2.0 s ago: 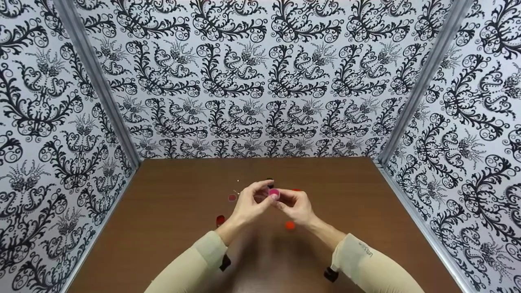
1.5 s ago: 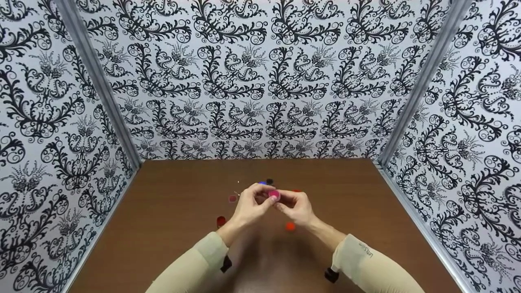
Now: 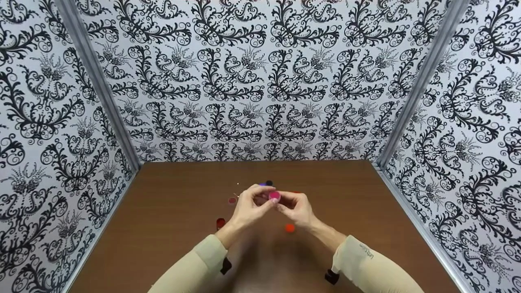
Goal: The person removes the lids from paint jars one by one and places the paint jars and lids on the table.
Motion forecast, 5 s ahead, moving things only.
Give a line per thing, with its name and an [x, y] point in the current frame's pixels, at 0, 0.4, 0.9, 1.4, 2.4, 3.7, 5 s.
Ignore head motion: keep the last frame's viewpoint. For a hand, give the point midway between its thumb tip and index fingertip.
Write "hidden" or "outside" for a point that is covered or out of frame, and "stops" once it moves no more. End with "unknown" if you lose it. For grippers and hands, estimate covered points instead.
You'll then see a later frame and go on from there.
pink paint jar: [275, 199] [274, 200] [274, 200] [276, 200] [276, 201] [278, 198] [302, 186]
right hand: [274, 203] [272, 203] [273, 204] [274, 203] [274, 204] [278, 203] [302, 190]

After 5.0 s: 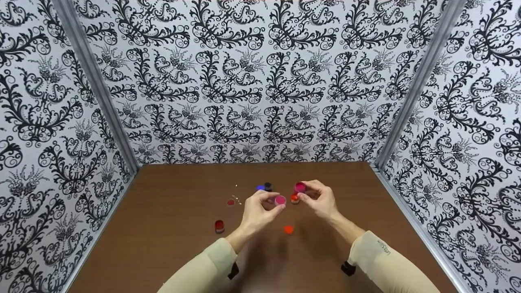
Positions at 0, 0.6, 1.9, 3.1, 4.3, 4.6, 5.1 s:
pink paint jar: [300, 187] [308, 185] [324, 184] [323, 192] [319, 198] stops
pink paint jar lid: [280, 200] [283, 203] [299, 216] [304, 223] [308, 232] stops
left hand: [284, 204] [289, 208] [303, 220] [306, 229] [309, 235] stops
right hand: [300, 192] [309, 189] [325, 187] [324, 196] [319, 202] stops

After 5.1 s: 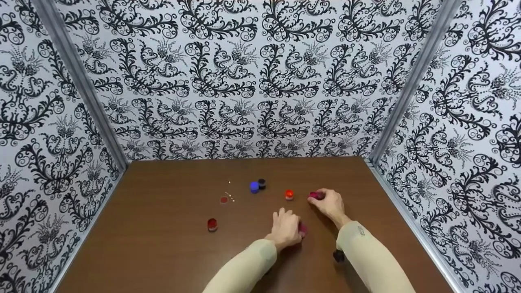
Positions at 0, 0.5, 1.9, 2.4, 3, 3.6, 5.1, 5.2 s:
left hand: [303, 233] [296, 218] [249, 194] [251, 191] [253, 191] [253, 189] [256, 190] [258, 189]
right hand: [315, 198] [314, 187] [282, 180] [274, 179] [267, 182] [268, 187] stops

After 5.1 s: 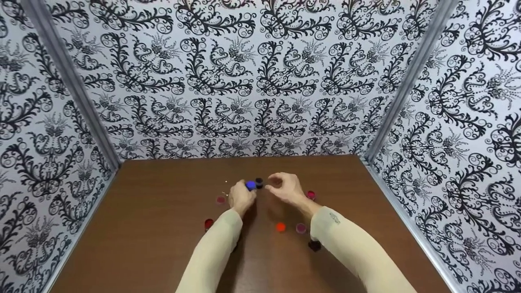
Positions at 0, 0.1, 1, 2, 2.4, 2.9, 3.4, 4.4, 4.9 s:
blue paint jar with lid: [250, 186] [252, 184] [253, 188] [259, 197] stops
left hand: [253, 190] [255, 188] [258, 192] [263, 203] stops
right hand: [268, 185] [268, 185] [261, 186] [258, 199] stops

